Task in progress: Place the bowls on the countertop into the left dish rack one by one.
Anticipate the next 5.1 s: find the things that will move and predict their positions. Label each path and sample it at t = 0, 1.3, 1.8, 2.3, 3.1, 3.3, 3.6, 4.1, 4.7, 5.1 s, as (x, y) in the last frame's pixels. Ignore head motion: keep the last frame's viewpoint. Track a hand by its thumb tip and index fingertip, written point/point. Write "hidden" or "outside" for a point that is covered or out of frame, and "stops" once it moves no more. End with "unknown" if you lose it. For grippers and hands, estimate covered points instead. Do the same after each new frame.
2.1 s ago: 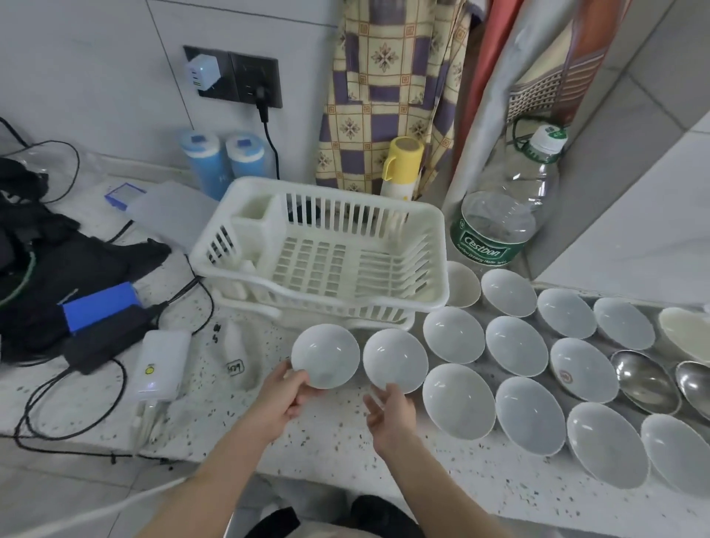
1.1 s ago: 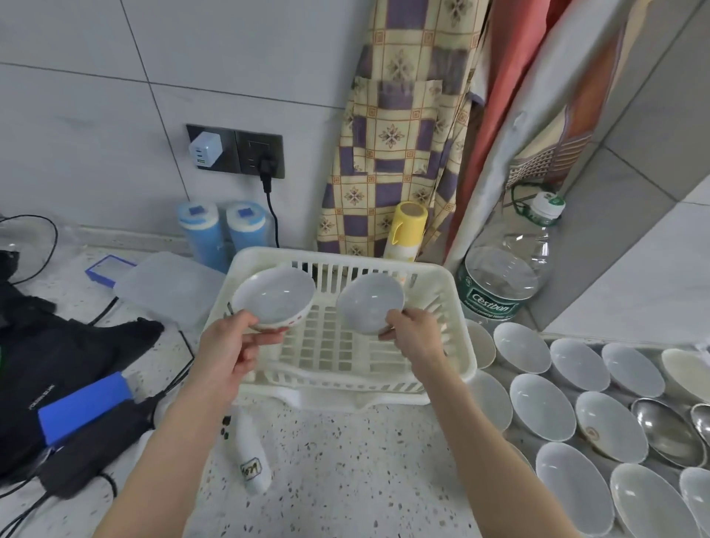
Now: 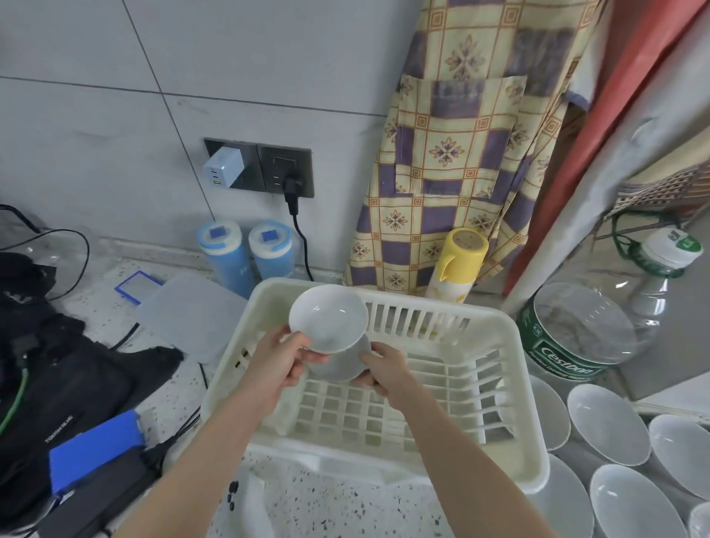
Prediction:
white ceramic bowl: (328, 318) (338, 347) (338, 349) (336, 350) (336, 362) stops
white ceramic bowl: (338, 361) (335, 379) stops
left hand: (303, 341)/(310, 325) (334, 360)/(307, 319) (342, 376)/(320, 352) (325, 379)/(309, 380) (308, 384)/(301, 388) (312, 447)/(308, 455) outside outside outside outside
right hand: (363, 358)/(359, 349) (371, 346)/(366, 341) (369, 347)/(366, 331) (364, 369)/(361, 359) (389, 381)/(397, 356) (412, 443)/(413, 409) outside outside outside outside

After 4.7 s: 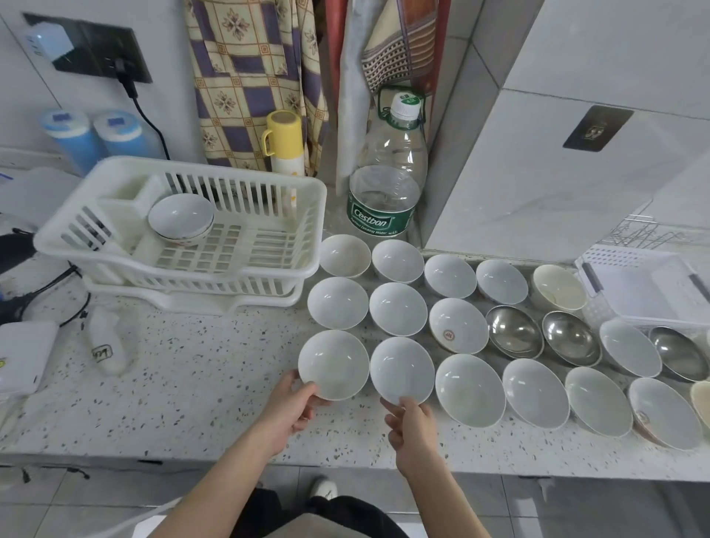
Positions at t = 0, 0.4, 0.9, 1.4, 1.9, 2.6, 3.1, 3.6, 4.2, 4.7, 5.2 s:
white ceramic bowl: (334, 364) (321, 362) (225, 276) (67, 189) (75, 171) (140, 172) (153, 187) (158, 191) (171, 202) (176, 205) (178, 203)
white ceramic bowl: (402, 371) (401, 368) (343, 289) (234, 197) (183, 189) (184, 212) (191, 221) (181, 232) stops
left hand: (315, 391)/(310, 372) (290, 383)/(300, 362) (191, 301)/(212, 286) (45, 224)/(64, 215) (56, 199)/(72, 185) (118, 188)/(134, 190) (126, 197)/(140, 197) (135, 202)/(148, 197) (160, 209)/(156, 187) stops
right hand: (399, 403)/(398, 396) (400, 406)/(396, 395) (347, 325)/(341, 320) (252, 231)/(242, 235) (202, 202)/(201, 202) (202, 216)/(193, 220) (204, 217)/(203, 217) (195, 195)/(190, 193) (206, 215)/(203, 217) (208, 213)/(213, 210) (204, 214)/(204, 235)

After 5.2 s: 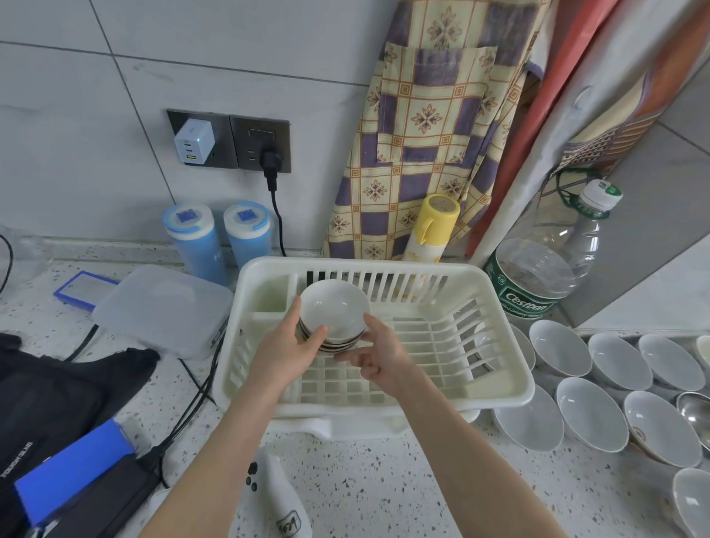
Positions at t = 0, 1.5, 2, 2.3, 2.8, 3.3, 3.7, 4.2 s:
white ceramic bowl: (529, 418) (529, 418) (525, 414) (541, 433) (593, 466) (388, 343) (331, 292) (336, 294)
white ceramic bowl: (592, 414) (592, 414) (598, 416) (595, 414) (656, 399) (488, 313) (415, 319) (403, 322)
left hand: (324, 323)/(296, 292) (527, 446)/(533, 473) (523, 447)/(512, 433) (528, 467)/(523, 453) (553, 491)/(550, 479) (363, 385)/(373, 375) (315, 330)/(320, 316) (323, 325)/(325, 315)
right hand: (361, 319)/(351, 339) (634, 437)/(619, 432) (615, 445)/(602, 448) (608, 447)/(593, 441) (653, 440)/(659, 444) (504, 336)/(490, 340) (438, 334)/(426, 335) (436, 345)/(421, 335)

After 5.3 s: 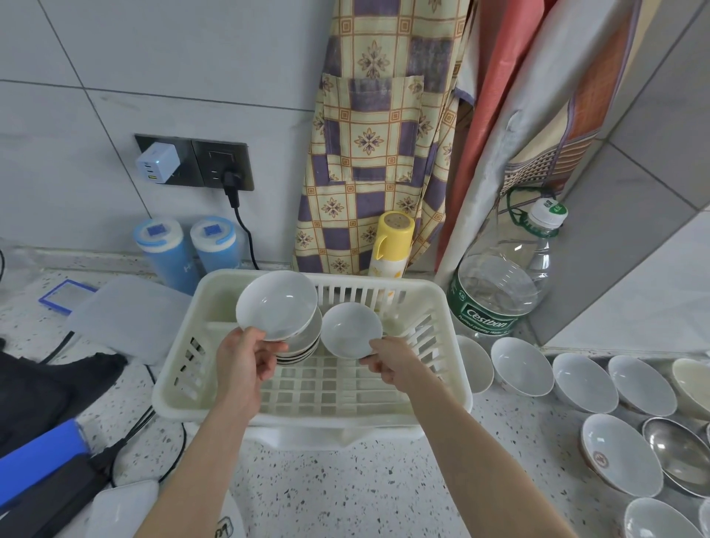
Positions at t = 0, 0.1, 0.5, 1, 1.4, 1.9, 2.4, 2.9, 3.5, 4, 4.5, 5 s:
white ceramic bowl: (276, 305) (277, 305) (339, 310) (360, 311) (355, 322) (354, 328) (354, 326) (356, 329) (353, 335) stops
white ceramic bowl: (351, 331) (350, 331) (353, 354) stops
left hand: (264, 334)/(270, 326) (265, 335)/(271, 326) (314, 337)/(320, 320) (341, 333)/(344, 350) (344, 344)/(343, 353) (342, 352)/(346, 351) (347, 353)/(347, 344) (348, 358)/(348, 350) (352, 354)/(349, 359) (480, 400)/(490, 415) (499, 407)/(495, 411) (465, 385)/(457, 381)
right hand: (376, 349)/(371, 342) (377, 350)/(371, 346) (391, 304)/(379, 312) (389, 320)/(385, 314) (381, 327)/(383, 325) (381, 324)/(384, 322) (383, 329)/(382, 341) (387, 335)/(383, 339) (397, 340)/(390, 334) (542, 376)/(529, 366) (583, 413)/(576, 404) (534, 384)/(525, 390)

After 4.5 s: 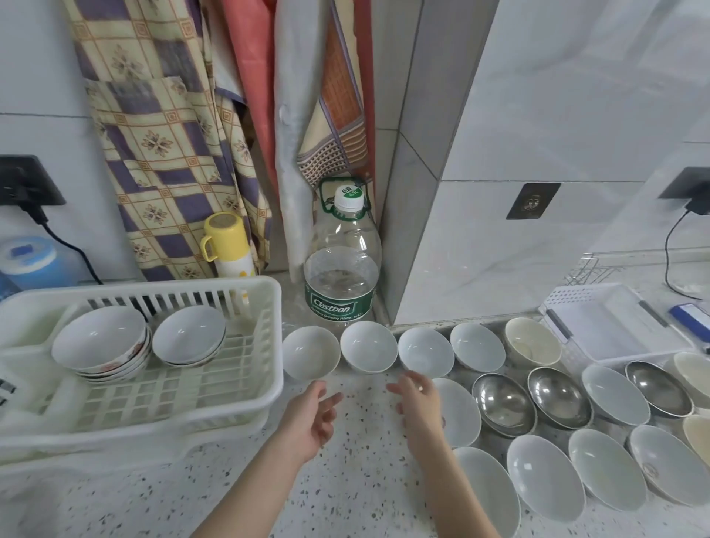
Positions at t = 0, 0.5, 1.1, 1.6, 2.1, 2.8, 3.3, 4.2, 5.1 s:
off-white ceramic bowl: (311, 353) (312, 350) (311, 368) (323, 390) (170, 357) (42, 326) (71, 317) (97, 322) (169, 327)
white ceramic bowl: (368, 346) (370, 345) (372, 354) (392, 341) (310, 323) (174, 319) (182, 325) (182, 330) (173, 342)
left hand: (330, 387)/(331, 392) (312, 372)/(309, 370) (302, 401)/(301, 385) (298, 417)/(302, 398) (151, 393)/(166, 378) (27, 360)/(44, 352) (53, 350)/(73, 343) (75, 351)/(90, 346) (142, 348)/(152, 339)
right hand: (401, 378)/(403, 371) (376, 361)/(374, 368) (378, 388)/(371, 380) (399, 382)/(400, 380) (325, 366)/(321, 361) (208, 333)/(195, 342) (212, 334)/(209, 338) (207, 344)/(202, 336) (212, 331)/(209, 325)

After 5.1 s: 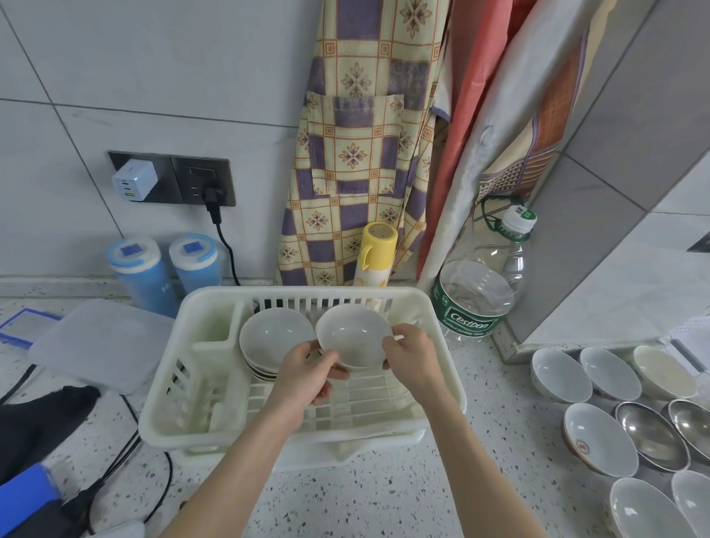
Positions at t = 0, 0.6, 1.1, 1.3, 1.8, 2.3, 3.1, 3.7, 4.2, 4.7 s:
white ceramic bowl: (651, 511) (651, 511) (651, 511) (651, 511) (651, 511) (651, 511) (651, 511) (642, 526) (642, 519) (562, 452)
white ceramic bowl: (694, 501) (694, 501) (694, 501) (694, 501) (694, 501) (694, 501) (694, 501) (694, 501) (698, 515) (630, 470)
left hand: (333, 354)/(334, 345) (341, 361)/(339, 368) (339, 352)/(337, 361) (338, 354)/(338, 360) (338, 361)/(337, 362) (387, 417)/(395, 413) (630, 528)/(614, 529) outside/(617, 527) outside/(620, 524) (540, 486)/(534, 472)
right hand: (391, 342)/(382, 335) (390, 333)/(383, 331) (376, 341)/(378, 332) (375, 343)/(378, 354) (373, 335)/(378, 351) (466, 407)/(455, 401) (705, 510)/(690, 513) outside outside (661, 533)/(657, 523)

